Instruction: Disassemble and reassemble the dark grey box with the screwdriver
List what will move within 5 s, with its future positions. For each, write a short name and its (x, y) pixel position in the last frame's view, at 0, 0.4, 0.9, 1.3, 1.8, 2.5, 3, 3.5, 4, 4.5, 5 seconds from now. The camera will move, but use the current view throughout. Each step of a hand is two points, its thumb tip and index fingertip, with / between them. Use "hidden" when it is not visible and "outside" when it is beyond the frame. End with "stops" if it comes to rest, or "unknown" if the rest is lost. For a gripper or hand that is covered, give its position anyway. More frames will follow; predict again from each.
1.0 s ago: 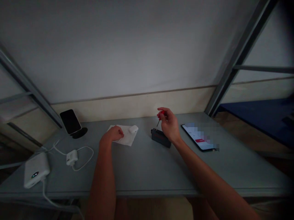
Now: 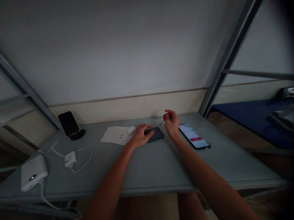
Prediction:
red-handled screwdriver: (165, 119) (165, 122) (167, 120) (165, 122) (163, 121) (162, 122) (161, 121) stops
left hand: (154, 133)/(153, 128) (155, 135)/(157, 130) (158, 133)/(157, 127) (156, 133)/(162, 130) (156, 132)/(162, 130) (156, 133)/(162, 130) (156, 133)/(162, 131) (154, 132)/(161, 131) stops
right hand: (167, 114)/(166, 111) (167, 118)/(167, 116) (169, 117)/(168, 113) (169, 116)/(167, 112) (166, 117)/(163, 114) (164, 118)/(162, 115) (160, 119)/(157, 117) (161, 118)/(156, 117) (161, 118)/(156, 116) (158, 120)/(155, 118) (159, 120)/(156, 118)

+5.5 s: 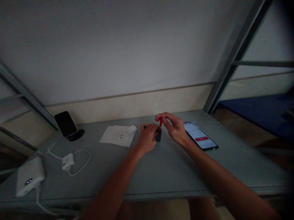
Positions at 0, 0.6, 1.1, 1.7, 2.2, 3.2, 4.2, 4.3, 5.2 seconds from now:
left hand: (156, 133)/(161, 132) (153, 134)/(156, 127) (148, 132)/(150, 128) (148, 132)/(151, 128) (151, 133)/(153, 128) (162, 134)/(164, 132) (157, 133)/(161, 131) stops

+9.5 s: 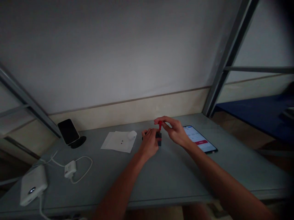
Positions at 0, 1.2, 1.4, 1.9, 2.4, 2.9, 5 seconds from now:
dark grey box: (157, 139) (163, 143) (163, 144) (164, 146) stops
left hand: (157, 139)/(160, 134) (164, 145)/(161, 137) (164, 145)/(161, 137) (160, 142)/(158, 137) (159, 143)/(160, 138) (157, 142)/(160, 141) (158, 140)/(160, 138)
right hand: (161, 123)/(155, 122) (158, 126)/(153, 122) (157, 126)/(152, 122) (157, 127)/(151, 123) (158, 127)/(154, 127) (159, 127)/(153, 128) (156, 130)/(150, 127)

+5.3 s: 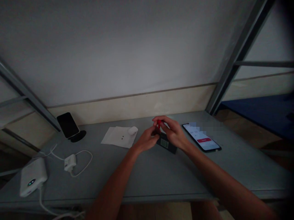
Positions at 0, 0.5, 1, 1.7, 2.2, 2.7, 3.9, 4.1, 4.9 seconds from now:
red-handled screwdriver: (159, 124) (160, 123) (164, 122) (164, 121) (164, 122) (169, 117) (165, 123) stops
dark grey box: (166, 142) (165, 142) (166, 142) (165, 141) (165, 141) (165, 141) (157, 137) stops
small black screw: hidden hidden hidden (155, 130) (119, 136) stops
left hand: (158, 135)/(161, 134) (158, 134)/(160, 135) (158, 133)/(160, 133) (154, 134)/(159, 134) (117, 135)/(118, 139) (162, 139)/(161, 127) (152, 133)/(154, 130) stops
right hand: (160, 123)/(153, 121) (162, 121)/(156, 119) (166, 118)/(161, 116) (165, 118)/(160, 116) (165, 118)/(160, 117) (173, 114)/(171, 112) (166, 117)/(163, 117) (162, 120)/(159, 120) (162, 122)/(158, 121)

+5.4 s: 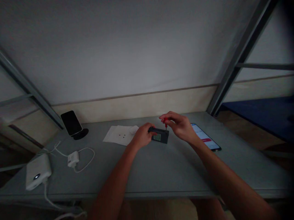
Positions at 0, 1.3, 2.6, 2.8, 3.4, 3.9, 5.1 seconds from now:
red-handled screwdriver: (166, 123) (166, 122) (170, 118) (172, 117) (171, 117) (167, 120) hidden
dark grey box: (159, 135) (159, 136) (161, 136) (157, 135) (157, 135) (156, 134) (152, 132)
small black screw: hidden hidden (163, 132) (138, 125) (120, 137) stops
left hand: (154, 133)/(156, 129) (154, 133)/(156, 129) (162, 132)/(164, 132) (140, 126)/(139, 128) (125, 131)/(125, 132) (155, 135)/(152, 130) (146, 130)/(148, 129)
right hand: (165, 121)/(160, 119) (165, 121)/(161, 119) (169, 115)/(168, 112) (172, 113)/(171, 110) (170, 114)/(168, 111) (163, 120)/(159, 119) (170, 126)/(167, 122)

